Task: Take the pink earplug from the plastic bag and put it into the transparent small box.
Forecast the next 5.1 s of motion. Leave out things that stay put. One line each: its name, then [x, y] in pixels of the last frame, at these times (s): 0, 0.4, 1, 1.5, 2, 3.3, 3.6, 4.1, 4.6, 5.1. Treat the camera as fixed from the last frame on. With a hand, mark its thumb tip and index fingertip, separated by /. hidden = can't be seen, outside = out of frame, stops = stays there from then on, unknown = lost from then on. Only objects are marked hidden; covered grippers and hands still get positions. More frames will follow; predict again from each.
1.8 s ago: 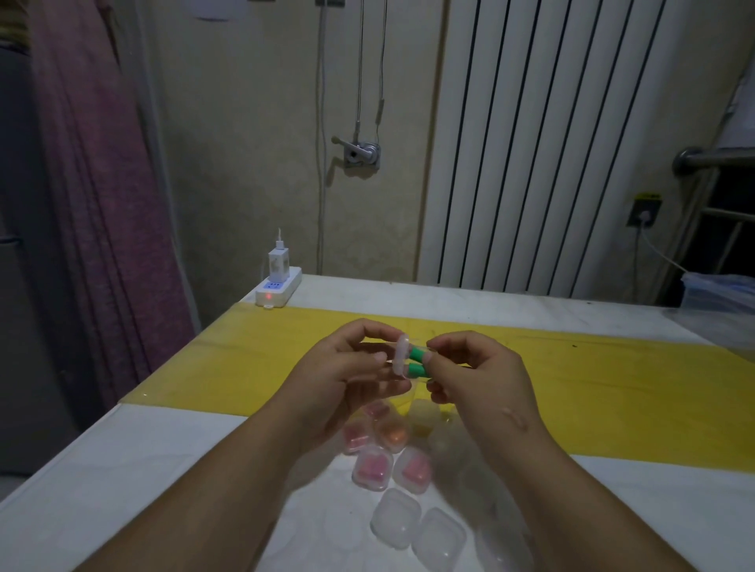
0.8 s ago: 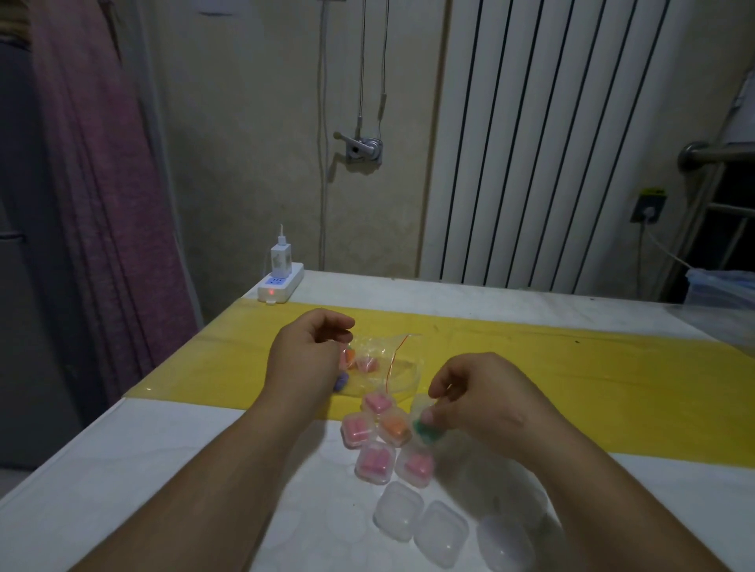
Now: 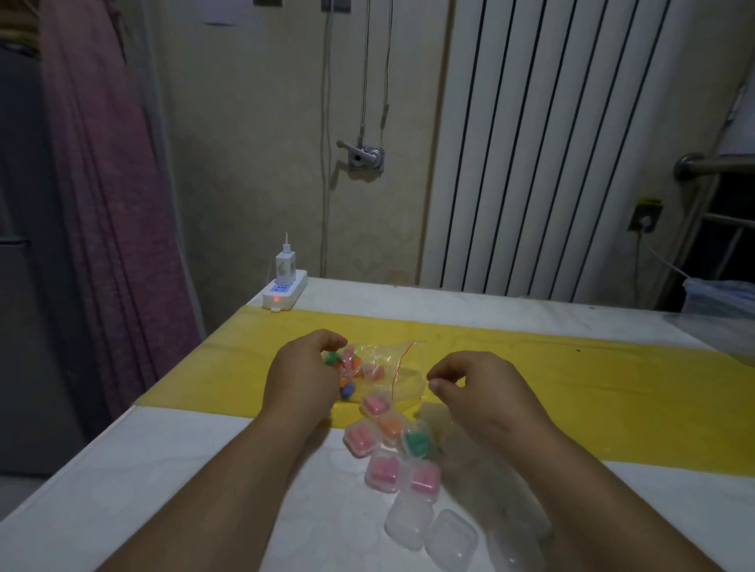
plastic bag of earplugs: [369, 370] [358, 359] [348, 358] [343, 359] [339, 356] [342, 359] [344, 363] [359, 363] [353, 368] [353, 368]
pink earplugs: hidden hidden hidden hidden hidden hidden hidden [392, 358] [428, 379] [421, 370]
left hand: [329, 379]/[346, 338] [349, 364]/[353, 335] [349, 371]/[342, 330] [350, 371]/[334, 333] [345, 373]/[332, 332] [341, 375]/[335, 330] [353, 376]/[333, 331] [356, 376]/[334, 330] [393, 364]/[421, 342] [415, 379]/[415, 369]
right hand: [431, 377]/[423, 378] [393, 371]/[376, 375] [359, 365]/[360, 375] [363, 379]/[361, 378] [344, 357]/[340, 352] [354, 368]/[355, 377] [381, 367]/[377, 378] [385, 353]/[406, 370] [423, 375]/[433, 396] [445, 361]/[430, 353]

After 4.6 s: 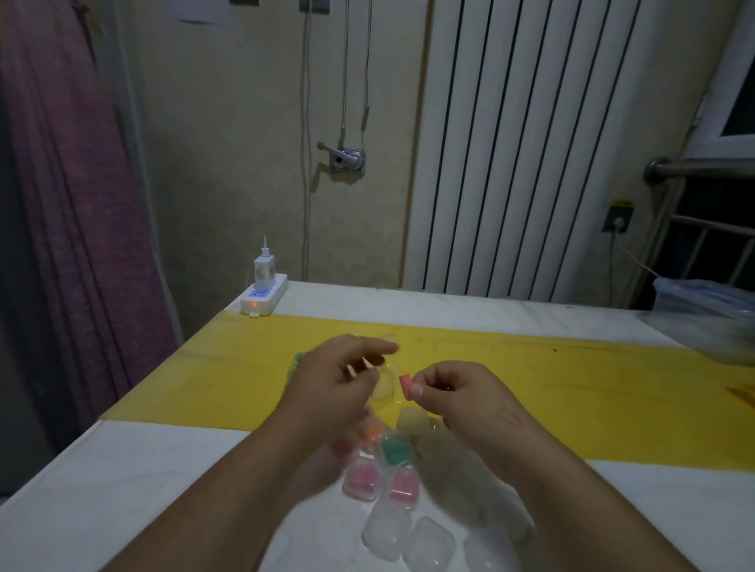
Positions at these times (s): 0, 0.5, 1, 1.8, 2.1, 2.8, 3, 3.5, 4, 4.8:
pink earplugs: [407, 386] [400, 375] [413, 383] [404, 375] [414, 368] [439, 356] [426, 380] [410, 394] [417, 380] [429, 358]
small transparent box: [414, 422] [414, 422] [414, 422] [414, 422] [414, 422] [410, 393] [401, 383] [398, 368] [392, 381] [386, 380]
left hand: [372, 371]/[400, 348] [395, 385]/[394, 375] [386, 367]/[396, 352] [393, 380]/[399, 379] [391, 377]/[397, 367] [399, 401]/[408, 385] [397, 388]/[398, 372] [402, 392]/[394, 353] [408, 390]/[410, 360] [393, 389]/[399, 360]
right hand: [402, 382]/[412, 402] [424, 367]/[409, 358] [407, 381]/[420, 378] [413, 367]/[415, 369] [411, 367]/[419, 366] [446, 355]/[443, 348] [426, 374]/[423, 372] [414, 380]/[404, 379] [407, 382]/[396, 380] [434, 355]/[433, 351]

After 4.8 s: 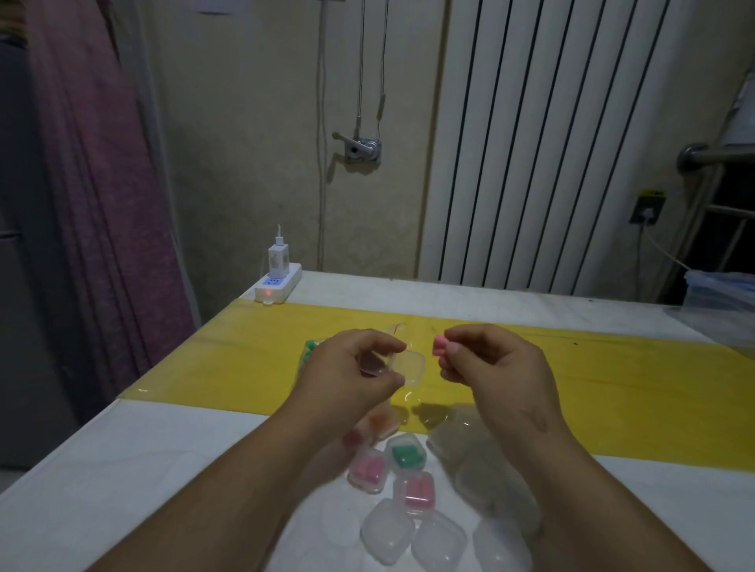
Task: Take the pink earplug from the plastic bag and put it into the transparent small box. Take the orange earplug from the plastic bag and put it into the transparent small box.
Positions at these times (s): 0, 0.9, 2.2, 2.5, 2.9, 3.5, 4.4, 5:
plastic bag of earplugs: [310, 353] [310, 353] [310, 353] [310, 353] [361, 360] [341, 359] [336, 352] [337, 353]
pink earplugs: [440, 346] [407, 358] [418, 372] [423, 388] [413, 420] [422, 425] stops
small transparent box: [395, 367] [392, 359] [419, 369] [423, 388] [413, 420] [422, 425] stops
left hand: [402, 376]/[409, 346] [407, 370]/[406, 341] [409, 374]/[410, 340] [345, 360]/[370, 333] [333, 370]/[349, 332] [300, 363]/[323, 339] [338, 368]/[335, 366] [336, 368]/[338, 365]
right hand: [445, 343]/[443, 338] [411, 351]/[411, 350] [410, 352]/[416, 359] [414, 376]/[419, 367] [414, 397]/[419, 411] [396, 358]/[378, 365] [348, 361]/[347, 361] [347, 357]/[347, 362]

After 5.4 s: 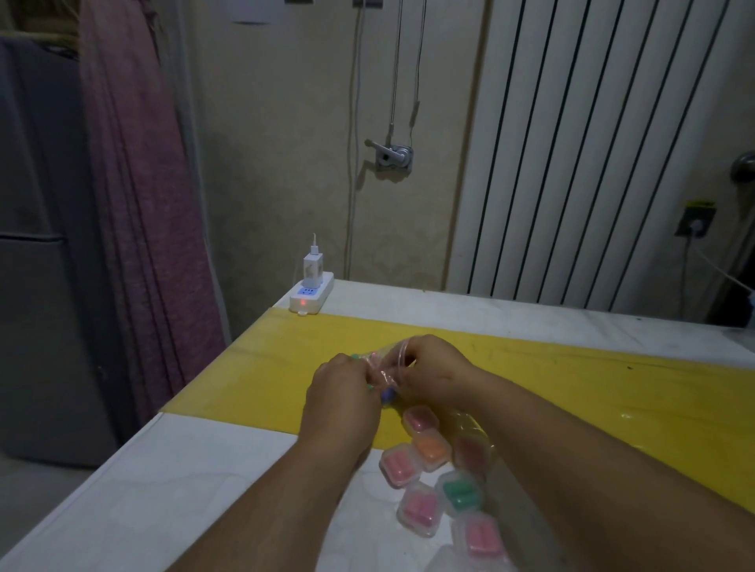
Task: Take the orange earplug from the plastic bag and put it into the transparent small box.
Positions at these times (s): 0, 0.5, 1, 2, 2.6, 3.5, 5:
plastic bag of earplugs: [382, 373] [385, 378] [398, 374] [366, 371] stops
orange earplugs: hidden hidden [443, 350] [475, 393] [505, 380] [484, 421] [479, 419]
small transparent box: hidden hidden hidden [516, 488] [516, 488] [470, 385] [465, 386]
left hand: [375, 379]/[373, 379] [375, 381]/[378, 380] [377, 377]/[375, 380] [461, 387]/[469, 383] [513, 469]/[518, 438] [456, 407]/[469, 373] [465, 397]/[459, 355]
right hand: [392, 376]/[386, 378] [407, 384]/[393, 385] [451, 351]/[456, 351] [479, 388]/[471, 369] [515, 372]/[512, 371] [488, 361]/[472, 406] [473, 390]/[460, 399]

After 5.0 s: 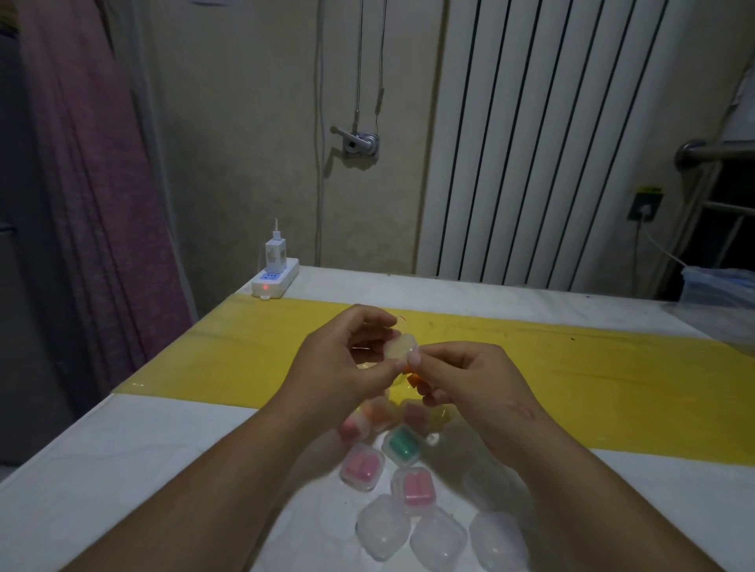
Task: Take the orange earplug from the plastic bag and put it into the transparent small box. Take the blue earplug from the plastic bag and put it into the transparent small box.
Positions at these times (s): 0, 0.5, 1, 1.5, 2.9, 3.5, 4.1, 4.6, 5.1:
plastic bag of earplugs: [312, 341] [312, 341] [312, 341] [312, 341] [312, 341] [312, 341] [312, 341] [312, 341] [346, 350]
orange earplugs: [416, 381] [414, 382] [420, 380] [430, 350] [408, 361] [413, 358] [413, 357] [402, 402] [400, 413]
small transparent box: [401, 350] [401, 355] [396, 347] [391, 359] [391, 358] [398, 355] [417, 357] [404, 401] [400, 412]
left hand: [404, 362]/[397, 323] [409, 361]/[417, 336] [367, 331]/[393, 306] [397, 379]/[394, 344] [406, 383]/[396, 345] [405, 372]/[399, 333] [397, 355]/[404, 322] [288, 350]/[320, 312] [323, 373]/[334, 351]
right hand: [411, 354]/[399, 364] [412, 354]/[402, 380] [419, 366]/[409, 375] [439, 348]/[429, 339] [411, 349]/[424, 346] [411, 350]/[427, 337] [412, 344]/[416, 340] [396, 383]/[402, 380] [393, 344]/[380, 346]

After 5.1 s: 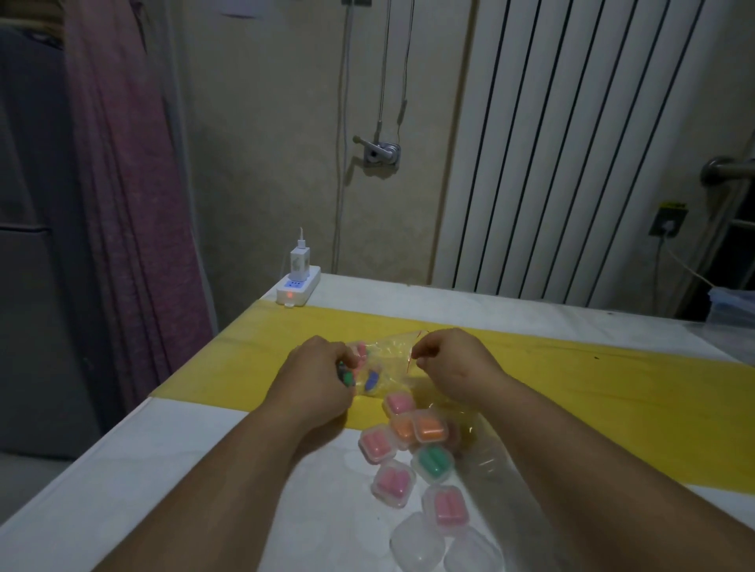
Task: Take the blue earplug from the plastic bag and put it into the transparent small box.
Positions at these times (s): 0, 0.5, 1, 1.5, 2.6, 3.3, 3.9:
plastic bag of earplugs: [375, 363] [360, 365] [357, 368] [356, 366] [435, 364] stops
blue earplug: hidden hidden hidden hidden [467, 394] [462, 379] [457, 376]
left hand: [351, 385]/[361, 363] [353, 371]/[349, 355] [352, 383]/[349, 358] [351, 381]/[351, 359] [427, 384]/[435, 376] [424, 380]/[426, 373] [427, 394]/[429, 375]
right hand: [420, 358]/[407, 360] [382, 381]/[381, 380] [364, 373]/[364, 376] [357, 384]/[362, 382] [441, 394]/[443, 389] [457, 381]/[471, 376] [469, 368]/[467, 362]

